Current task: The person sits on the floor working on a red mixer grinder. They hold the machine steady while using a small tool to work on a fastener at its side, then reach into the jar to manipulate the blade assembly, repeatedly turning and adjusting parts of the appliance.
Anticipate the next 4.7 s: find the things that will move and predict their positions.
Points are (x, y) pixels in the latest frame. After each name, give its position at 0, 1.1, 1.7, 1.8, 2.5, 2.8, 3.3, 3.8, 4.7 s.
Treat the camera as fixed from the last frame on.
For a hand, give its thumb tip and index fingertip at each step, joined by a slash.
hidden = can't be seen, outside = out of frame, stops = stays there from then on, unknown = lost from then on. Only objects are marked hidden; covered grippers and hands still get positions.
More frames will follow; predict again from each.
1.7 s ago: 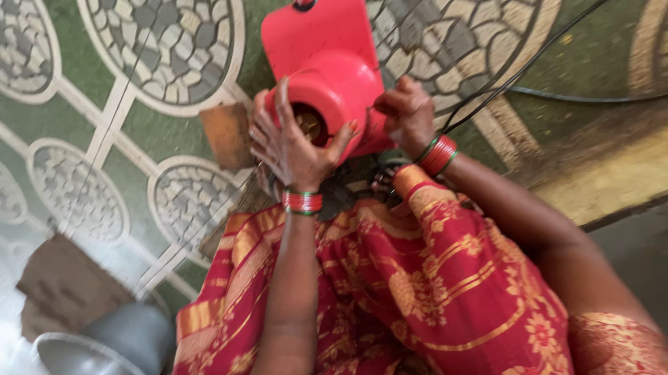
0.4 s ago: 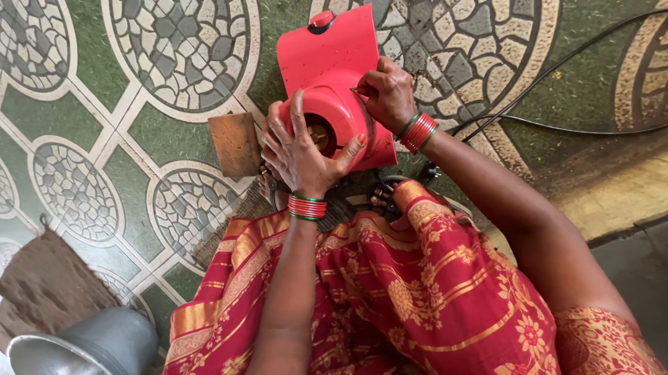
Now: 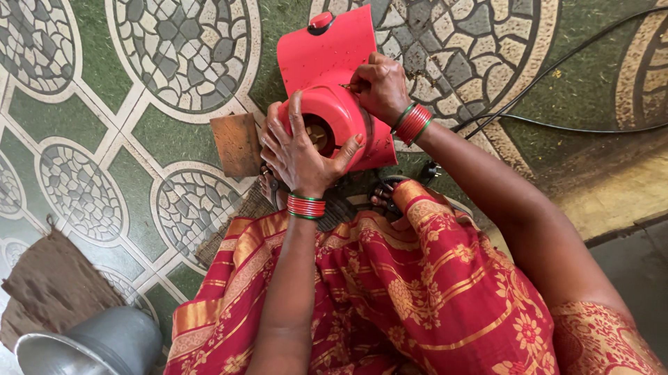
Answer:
red mixer grinder base: (332, 94) (331, 95) (331, 96) (333, 94) (335, 99) (340, 99) (374, 94) (370, 101) (346, 130)
small thin metal tool: (347, 86) (338, 82) (334, 81) (334, 79) (395, 101) (409, 102) (431, 104) (414, 106) (384, 158)
left hand: (361, 138)/(293, 91) (363, 139)/(295, 92) (362, 137)/(296, 91) (363, 137)/(294, 91) (306, 144)/(282, 133) (307, 145)/(292, 128) (336, 120)/(318, 92) (324, 145)/(303, 112) (302, 192)/(275, 162)
right hand: (358, 83)/(358, 83) (349, 75)/(350, 76) (344, 74)/(346, 74) (346, 71)/(347, 73) (395, 80)/(393, 89) (397, 97)/(399, 97) (442, 95)/(443, 100) (421, 110)/(422, 105) (396, 157)/(394, 151)

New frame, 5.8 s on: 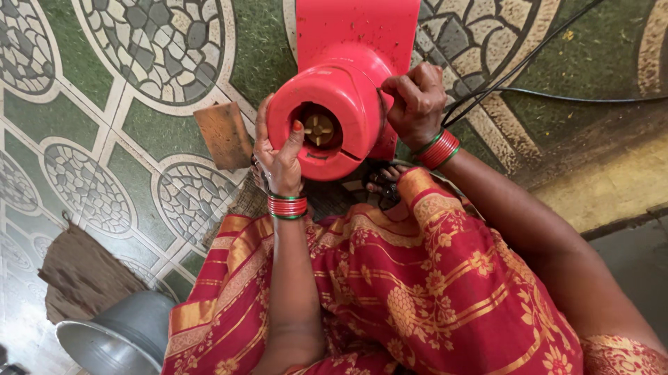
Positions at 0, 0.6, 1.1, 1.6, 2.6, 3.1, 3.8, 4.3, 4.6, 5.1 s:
small thin metal tool: (381, 91) (385, 73) (386, 92) (383, 88) (392, 110) (388, 102) (385, 96) (388, 111) (387, 107) (385, 97)
right hand: (394, 86)/(390, 87) (394, 76)/(396, 74) (395, 88)/(396, 88) (395, 84)/(394, 86) (406, 107)/(406, 107) (396, 102)/(399, 104) (395, 99)/(396, 102) (396, 103)/(399, 106) (395, 105)/(397, 107) (390, 97)/(394, 100)

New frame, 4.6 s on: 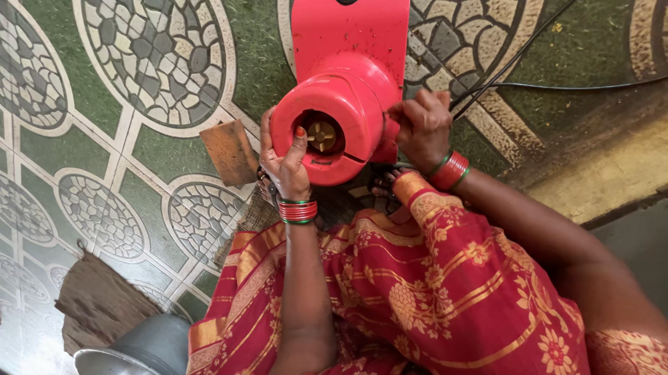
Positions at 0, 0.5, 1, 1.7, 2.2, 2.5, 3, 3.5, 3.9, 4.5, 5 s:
red mixer grinder base: (342, 94) (341, 93) (342, 90) (343, 84) (345, 81) (346, 81) (347, 81) (346, 84) (347, 83) (349, 85) (351, 87)
small thin metal tool: (386, 112) (383, 102) (365, 80) (381, 91) (379, 79) (353, 64) (346, 62) (345, 52) (397, 76) (395, 120) (400, 132)
left hand: (302, 128)/(275, 108) (302, 129)/(275, 109) (301, 128)/(274, 107) (305, 123)/(281, 104) (310, 120)/(287, 102) stops
right hand: (393, 110)/(396, 112) (388, 103)/(392, 105) (374, 79)/(377, 80) (385, 88)/(389, 88) (381, 76)/(387, 77) (358, 62)/(361, 62) (354, 62)/(357, 57) (350, 41)/(354, 46) (406, 78)/(408, 74) (402, 115)/(402, 115) (411, 131)/(413, 128)

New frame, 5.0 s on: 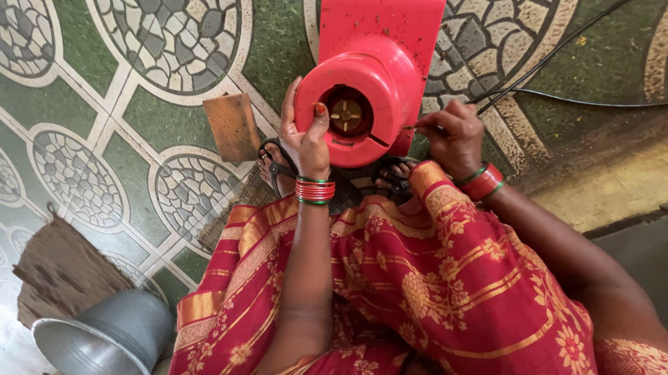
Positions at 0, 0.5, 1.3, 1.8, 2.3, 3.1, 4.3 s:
red mixer grinder base: (367, 75) (373, 71) stops
left hand: (324, 107)/(299, 80) (335, 98)/(303, 74) (337, 88)/(310, 66) (336, 91)/(309, 70) stops

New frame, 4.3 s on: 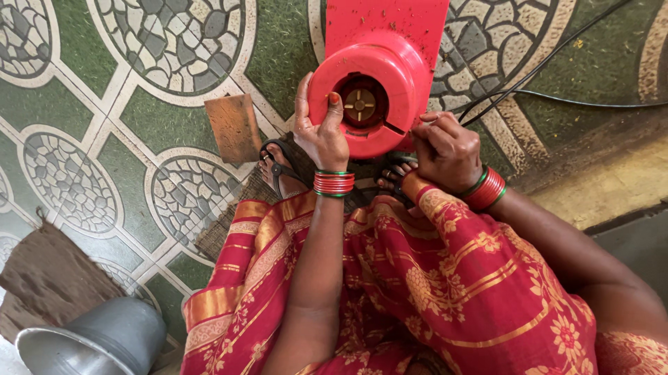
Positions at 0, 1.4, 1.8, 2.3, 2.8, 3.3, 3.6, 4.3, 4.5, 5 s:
red mixer grinder base: (376, 69) (375, 71) (376, 67) (376, 69) (375, 69) (377, 69) (378, 68) (395, 41) (400, 37) (401, 36)
small thin metal tool: (410, 131) (402, 133) (411, 131) (411, 131) (408, 135) (409, 133) (413, 132) (427, 54) (448, 44) (459, 25)
left hand: (335, 95)/(310, 73) (335, 97)/(310, 77) (336, 93)/(311, 71) (335, 95)/(310, 73) (336, 96)/(310, 75) (337, 95)/(312, 73) (339, 94)/(313, 73) (393, 54)/(359, 39) (410, 38)/(373, 23) (423, 31)/(392, 18)
right hand: (415, 133)/(416, 129) (416, 140)/(411, 133) (423, 140)/(416, 133) (426, 136)/(419, 135) (417, 134)/(417, 130) (418, 132)/(417, 127) (424, 136)/(421, 129) (445, 61)/(438, 63) (465, 52)/(455, 50) (483, 31)/(464, 23)

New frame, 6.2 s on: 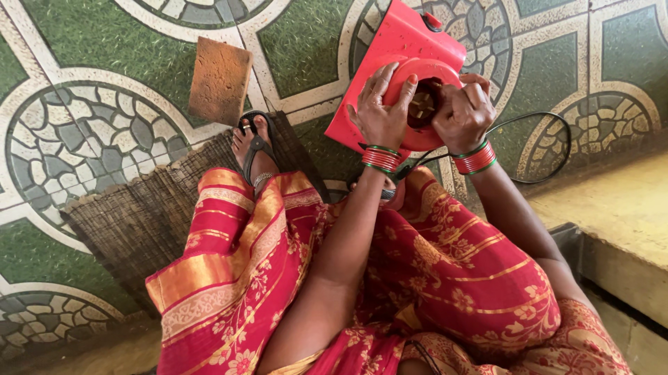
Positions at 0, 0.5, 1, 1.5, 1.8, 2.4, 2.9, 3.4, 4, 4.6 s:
small thin metal tool: (438, 85) (453, 88) (449, 96) (458, 94) (432, 92) (437, 86) (451, 87) (452, 86) hidden hidden
left hand: (415, 80)/(395, 65) (415, 80)/(396, 65) (418, 80)/(399, 65) (420, 81)/(400, 65) (417, 82)/(397, 67) (420, 82)/(399, 66) (425, 83)/(404, 68) stops
right hand: (456, 99)/(446, 89) (474, 96)/(467, 95) (454, 108)/(452, 103) (466, 93)/(465, 97) (443, 99)/(440, 98) (446, 93)/(443, 87) (455, 106)/(454, 104) (457, 104)/(454, 101) (448, 96)/(450, 88) (456, 107)/(454, 96)

